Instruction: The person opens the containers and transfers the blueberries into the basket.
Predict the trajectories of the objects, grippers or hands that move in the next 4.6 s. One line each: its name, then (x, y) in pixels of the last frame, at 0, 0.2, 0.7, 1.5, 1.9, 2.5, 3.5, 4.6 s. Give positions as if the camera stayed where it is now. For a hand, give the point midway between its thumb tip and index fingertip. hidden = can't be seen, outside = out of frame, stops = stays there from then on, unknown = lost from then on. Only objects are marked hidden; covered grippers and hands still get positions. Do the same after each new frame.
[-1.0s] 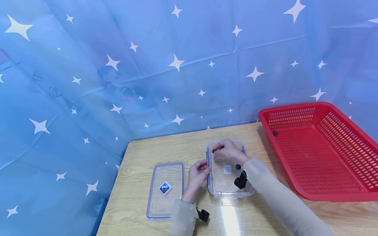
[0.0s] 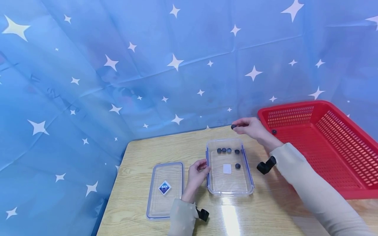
dark round blueberry: (233, 127) (243, 123) (269, 118) (291, 118) (292, 120) (277, 135) stops
right hand: (239, 127) (247, 123) (273, 118) (297, 119) (298, 120) (303, 118) (279, 111) (234, 128)

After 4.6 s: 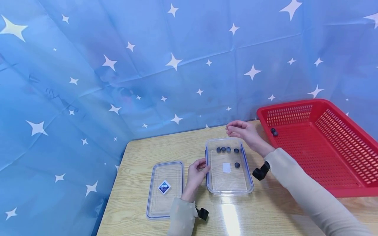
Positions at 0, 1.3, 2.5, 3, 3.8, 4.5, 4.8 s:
dark round blueberry: (219, 149) (219, 149) (219, 154) (219, 156) (217, 155) (218, 146) (220, 140)
right hand: (233, 127) (222, 143) (224, 152) (226, 157) (223, 158) (224, 147) (226, 141)

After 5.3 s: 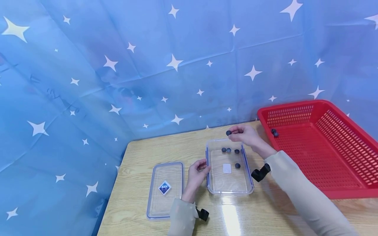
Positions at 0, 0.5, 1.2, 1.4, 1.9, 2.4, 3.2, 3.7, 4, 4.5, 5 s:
dark round blueberry: (229, 133) (246, 131) (282, 128) (291, 127) (313, 121) (320, 119) (314, 124) (314, 123) (324, 132) (324, 132) hidden
right hand: (234, 134) (252, 132) (287, 130) (296, 129) (317, 122) (326, 120) (320, 124) (321, 123) (321, 121) (318, 122) (306, 122)

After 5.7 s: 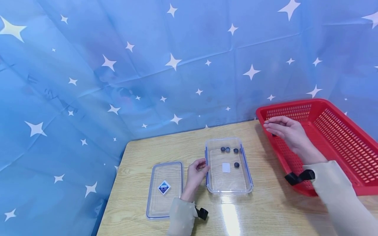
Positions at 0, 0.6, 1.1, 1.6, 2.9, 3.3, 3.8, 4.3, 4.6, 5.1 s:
right hand: (274, 122) (254, 127) (237, 135) (229, 139) (227, 147) (227, 147) (226, 148) (225, 147) (225, 147) (222, 150)

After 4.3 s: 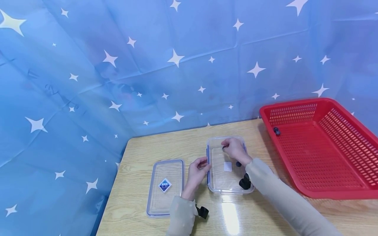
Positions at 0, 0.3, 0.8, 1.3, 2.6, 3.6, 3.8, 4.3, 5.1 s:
dark round blueberry: (224, 148) (223, 149) (219, 149) (217, 150) (220, 140) (251, 120) (261, 116) (287, 115) (304, 121)
right hand: (228, 146) (228, 146) (224, 149) (221, 150) (224, 140) (256, 119) (266, 115) (289, 115) (307, 122)

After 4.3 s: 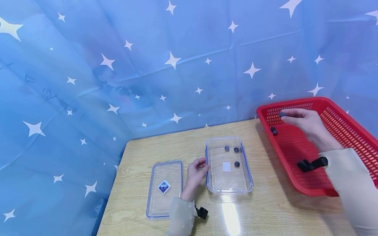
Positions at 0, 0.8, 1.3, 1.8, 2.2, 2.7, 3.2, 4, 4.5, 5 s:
dark round blueberry: (282, 115) (300, 121) (286, 141) hidden hidden hidden hidden hidden hidden hidden
right hand: (285, 114) (302, 121) (309, 120) (305, 119) (290, 118) (270, 119) (251, 131) (236, 153) (233, 156) (234, 155)

